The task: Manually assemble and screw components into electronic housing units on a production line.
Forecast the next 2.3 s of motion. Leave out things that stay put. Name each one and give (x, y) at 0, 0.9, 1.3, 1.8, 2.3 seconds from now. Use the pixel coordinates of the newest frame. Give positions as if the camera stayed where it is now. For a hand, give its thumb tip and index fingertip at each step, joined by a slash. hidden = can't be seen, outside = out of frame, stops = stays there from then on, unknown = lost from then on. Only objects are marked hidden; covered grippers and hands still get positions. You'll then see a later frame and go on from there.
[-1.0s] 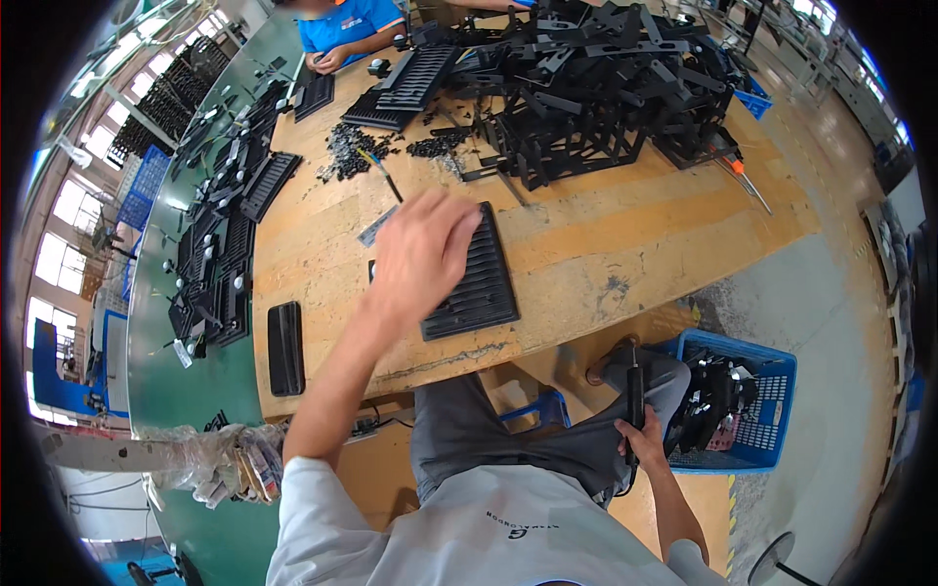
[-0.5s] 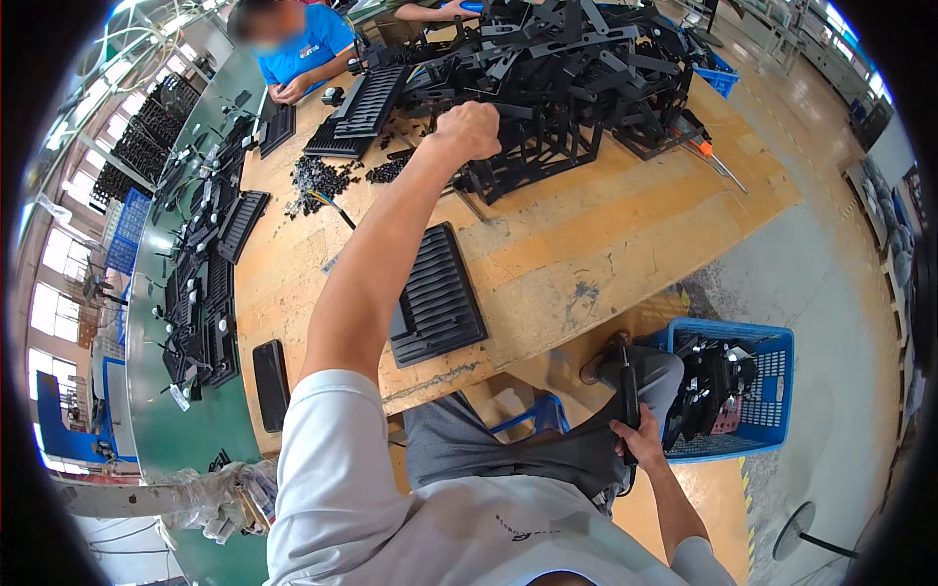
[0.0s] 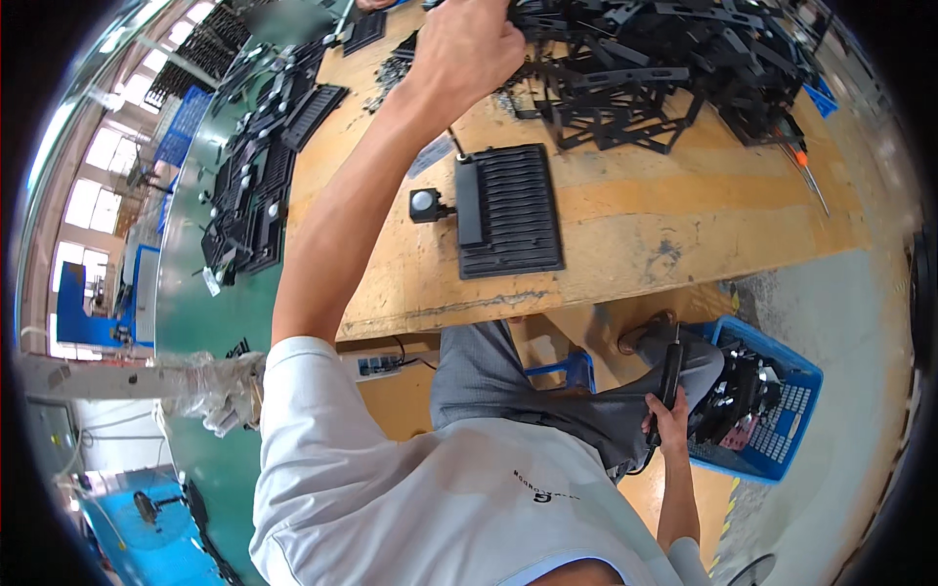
black U-shaped metal bracket: (528, 66) (558, 200) (553, 145) (569, 184) (560, 207)
left hand: (503, 26)/(501, 11) (536, 141)/(556, 144) (526, 143)/(545, 149) (541, 128)/(553, 129) (547, 196)/(558, 179)

